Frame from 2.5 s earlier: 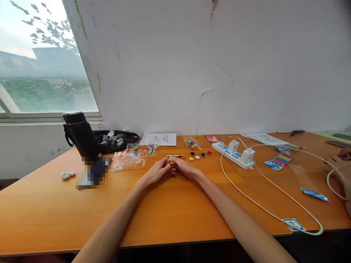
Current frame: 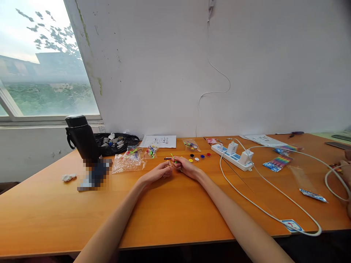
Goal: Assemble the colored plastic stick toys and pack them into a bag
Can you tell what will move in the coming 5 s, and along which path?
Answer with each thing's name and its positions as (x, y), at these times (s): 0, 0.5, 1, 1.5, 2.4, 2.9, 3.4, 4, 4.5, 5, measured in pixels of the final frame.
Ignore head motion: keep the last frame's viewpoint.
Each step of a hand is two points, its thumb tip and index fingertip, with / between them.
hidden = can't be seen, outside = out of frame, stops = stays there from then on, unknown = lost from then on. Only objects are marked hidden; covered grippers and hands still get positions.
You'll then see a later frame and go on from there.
green plastic disc: hidden hidden (171, 170) (171, 170) (166, 160) (165, 161) (176, 152) (194, 151) (197, 153) (196, 154)
green plastic stick: (175, 161) (172, 153) (168, 158) stops
left hand: (174, 168)/(170, 170) (174, 166)/(171, 169) (177, 171)/(174, 173) (178, 173)/(174, 173) (165, 155)/(167, 161) (164, 155)/(164, 160) (166, 161)/(166, 165) (168, 164)/(168, 168) stops
right hand: (172, 157)/(175, 163) (173, 155)/(173, 154) (171, 158)/(171, 158) (174, 160)/(170, 159) (177, 158)/(169, 152) (163, 164)/(163, 161) (174, 152)/(177, 155) (193, 153)/(193, 149) (196, 154)/(197, 151) (196, 154)/(196, 152)

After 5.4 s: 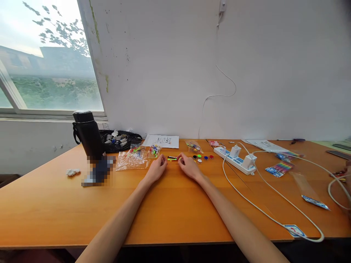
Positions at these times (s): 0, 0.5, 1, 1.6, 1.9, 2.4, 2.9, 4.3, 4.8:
left hand: (166, 161)/(166, 163) (169, 167)/(167, 169) stops
right hand: (179, 160)/(177, 160) (175, 163)/(176, 166) (175, 163)/(175, 167) (175, 164)/(175, 167) (175, 163)/(175, 167) (175, 163)/(175, 166) (185, 162)/(181, 160) (191, 164)/(183, 159) (191, 164)/(183, 159)

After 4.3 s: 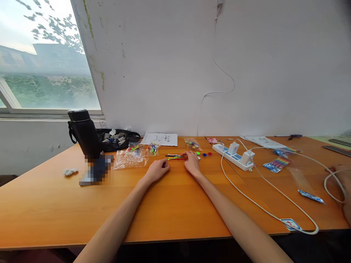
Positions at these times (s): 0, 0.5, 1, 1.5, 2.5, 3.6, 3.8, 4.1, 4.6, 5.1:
yellow plastic disc: hidden hidden (173, 157) (170, 158) (166, 159) (166, 155) stops
yellow plastic stick: (175, 156) (175, 156) (175, 156) (175, 156) (175, 156) (166, 154) stops
left hand: (168, 166)/(164, 168) (168, 166)/(165, 169) (171, 159)/(171, 158) (168, 156)/(165, 155) (169, 158)/(166, 157) (167, 158)/(167, 153) stops
right hand: (190, 162)/(182, 156) (190, 162)/(182, 156) (172, 159)/(169, 151) (175, 156)/(170, 150) (185, 154)/(183, 156) (173, 157)/(170, 156) (173, 157)/(170, 157) (171, 158)/(169, 157) (170, 160)/(168, 158) (167, 160)/(167, 164)

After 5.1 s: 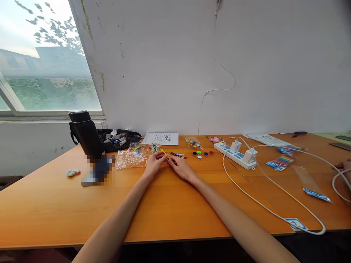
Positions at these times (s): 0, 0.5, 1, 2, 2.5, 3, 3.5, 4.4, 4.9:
yellow plastic disc: (166, 155) (165, 155) (163, 149) (124, 177) stops
yellow plastic stick: (166, 154) (165, 154) (163, 151) (122, 178) stops
white plastic disc: (200, 156) (200, 156) (200, 156) (200, 156) (189, 157) (178, 158) (169, 162) stops
left hand: (169, 155)/(168, 153) (168, 154)/(166, 155) (163, 150)/(163, 147) (126, 171)/(120, 174) (170, 157)/(166, 162) (172, 159)/(171, 159) (174, 161)/(174, 161) stops
right hand: (168, 160)/(168, 164) (168, 159)/(168, 167) (167, 161)/(166, 169) (167, 162)/(166, 169) (196, 151)/(195, 151) (178, 158)/(178, 157) (185, 155)/(184, 153) (187, 155)/(188, 156) (186, 156)/(187, 157)

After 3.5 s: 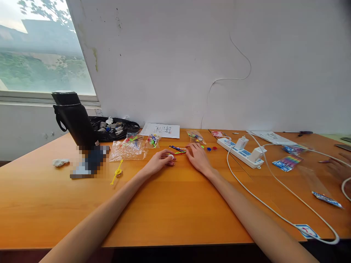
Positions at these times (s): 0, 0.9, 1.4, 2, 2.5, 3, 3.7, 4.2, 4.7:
white plastic disc: (171, 156) (172, 157) (172, 157) (172, 157) (173, 157) (168, 150) stops
white plastic stick: hidden hidden hidden (183, 148) (183, 148) (178, 145) (168, 150) stops
left hand: (176, 156)/(175, 155) (176, 156)/(176, 156) (176, 157)/(176, 156) (176, 157)/(176, 157) (177, 156)/(177, 156) (170, 150)/(170, 148) (173, 153)/(172, 148) stops
right hand: (188, 149)/(186, 146) (190, 149)/(190, 150) (189, 150)/(189, 151) (190, 150)/(190, 150) (191, 150)/(192, 150) (180, 148)/(182, 150) (175, 153)/(174, 153) (173, 155)/(172, 156) (175, 151)/(174, 153)

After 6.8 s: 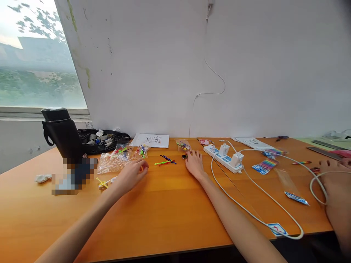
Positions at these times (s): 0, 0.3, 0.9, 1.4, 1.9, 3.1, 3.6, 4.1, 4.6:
green plastic disc: (187, 155) (187, 155) (155, 167) (155, 167) (155, 168) (152, 160) stops
green plastic stick: (162, 163) (162, 163) (163, 162) (163, 162) (163, 159) (152, 160) stops
left hand: (147, 168)/(148, 170) (155, 168)/(158, 168) (157, 167)/(158, 164) (158, 168)/(158, 166) (158, 168)/(158, 167) (154, 161)/(153, 158) (154, 161)/(154, 159) (154, 161)/(155, 157) (153, 160)/(152, 160)
right hand: (188, 157)/(186, 154) (189, 157)/(187, 154) (156, 169)/(155, 163) (170, 160)/(170, 161) (171, 159)/(171, 160) (161, 161)/(162, 163) (158, 165)/(159, 167) (155, 173)/(155, 174) (156, 171)/(156, 173)

